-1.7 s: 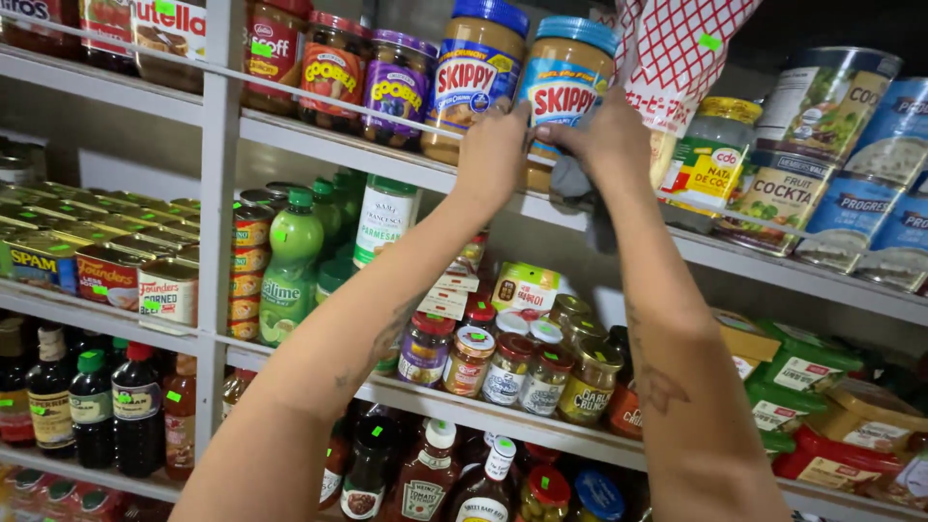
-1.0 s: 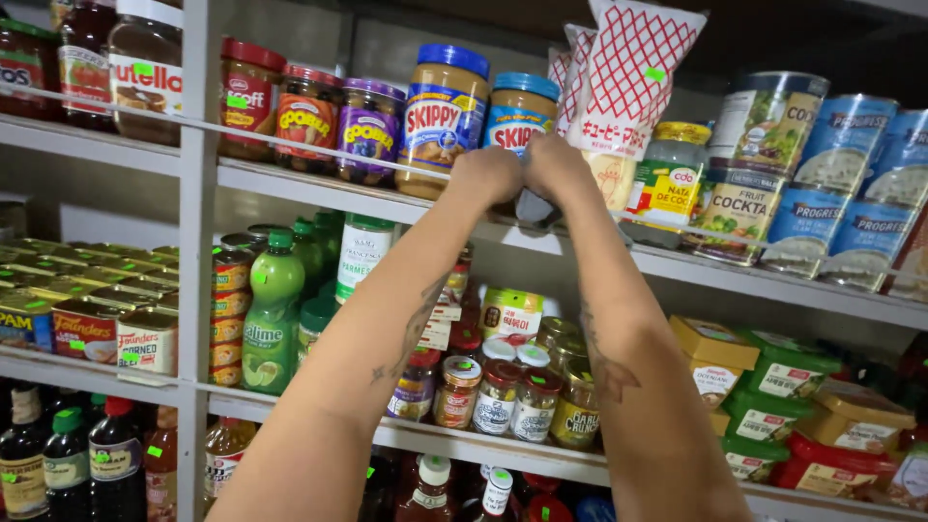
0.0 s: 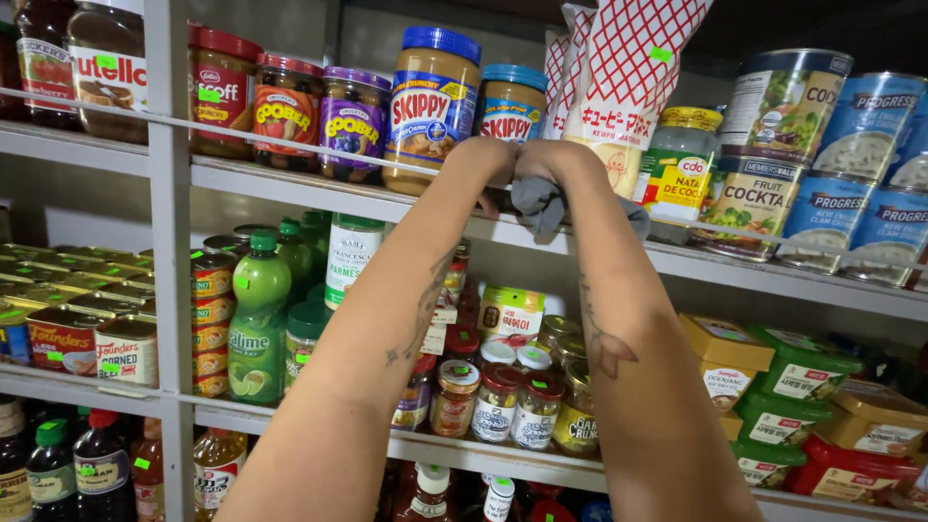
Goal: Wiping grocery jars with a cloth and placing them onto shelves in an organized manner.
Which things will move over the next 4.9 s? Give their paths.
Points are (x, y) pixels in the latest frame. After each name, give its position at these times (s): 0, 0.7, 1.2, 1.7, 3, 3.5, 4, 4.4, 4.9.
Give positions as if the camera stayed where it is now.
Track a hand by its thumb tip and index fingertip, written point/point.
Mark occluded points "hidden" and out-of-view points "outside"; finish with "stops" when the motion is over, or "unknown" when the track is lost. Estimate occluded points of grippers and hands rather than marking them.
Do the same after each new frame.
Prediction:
teal-lidded Skippy peanut butter jar: (509, 120) (511, 121) (519, 142) hidden hidden hidden hidden hidden hidden
gray cloth: (558, 206) (564, 205) (571, 231) outside hidden outside outside outside outside
left hand: (499, 179)/(512, 161) (500, 186)/(529, 158) (505, 200)/(514, 188) outside/(512, 497) outside outside outside outside outside
right hand: (512, 180)/(508, 173) (518, 178)/(516, 172) (522, 199)/(524, 189) (516, 513)/(530, 479) outside outside outside outside outside

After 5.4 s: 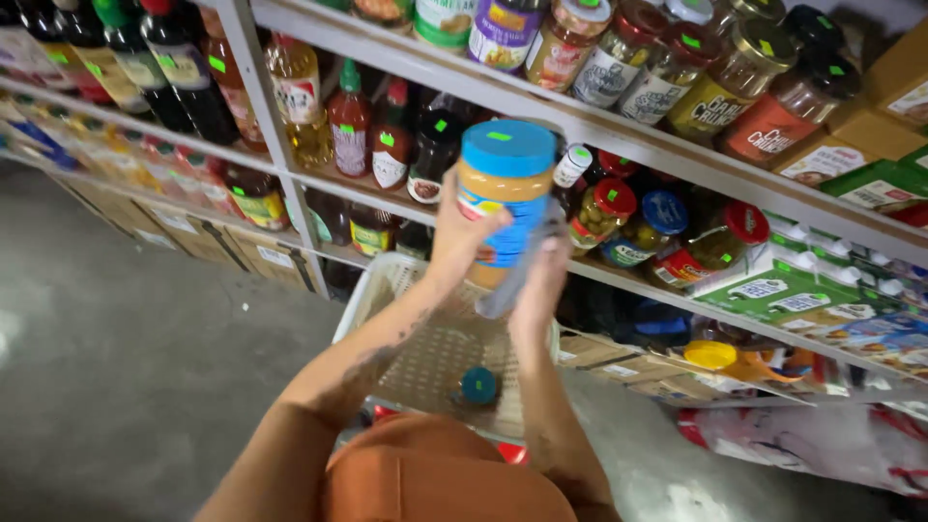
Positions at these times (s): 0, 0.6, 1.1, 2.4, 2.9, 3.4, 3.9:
teal-lidded Skippy peanut butter jar: (502, 203) (483, 229) (522, 204) (523, 192) (500, 219) (521, 203) (506, 219)
gray cloth: (522, 273) (509, 245) (502, 295) (537, 288) (540, 261) (534, 276) (555, 211)
left hand: (511, 225)/(476, 162) (473, 221)/(466, 177) (509, 245)/(479, 163) (488, 221)/(478, 162) (461, 214)/(478, 183) (476, 215)/(474, 158) (476, 213)/(483, 172)
right hand: (550, 248)/(548, 216) (535, 221)/(546, 189) (555, 240)/(532, 213) (578, 245)/(561, 209) (559, 202)/(559, 161) (573, 250)/(555, 209) (558, 194)/(589, 148)

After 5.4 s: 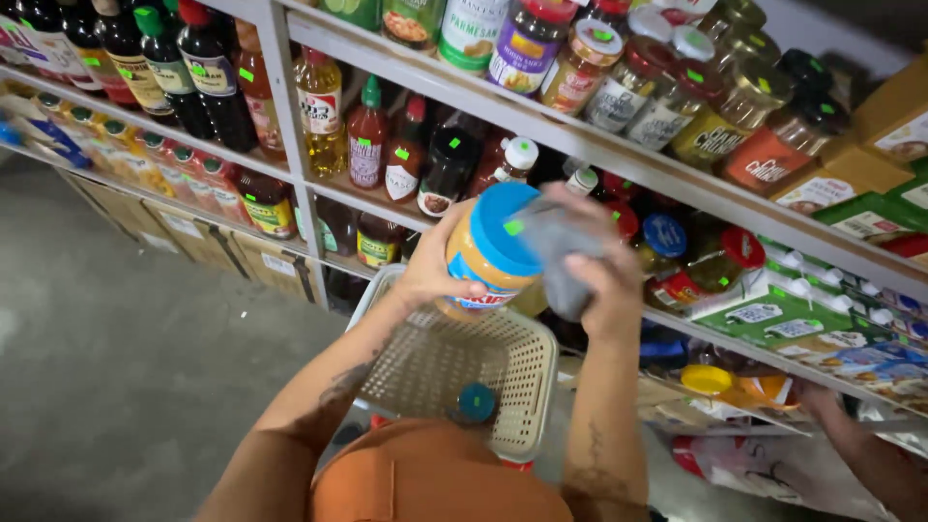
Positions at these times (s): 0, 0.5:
teal-lidded Skippy peanut butter jar: (494, 249) (478, 238)
gray cloth: (560, 254) (499, 288)
left hand: (484, 292)/(484, 201) (470, 256)/(458, 195)
right hand: (585, 249)/(579, 203) (505, 266)/(538, 237)

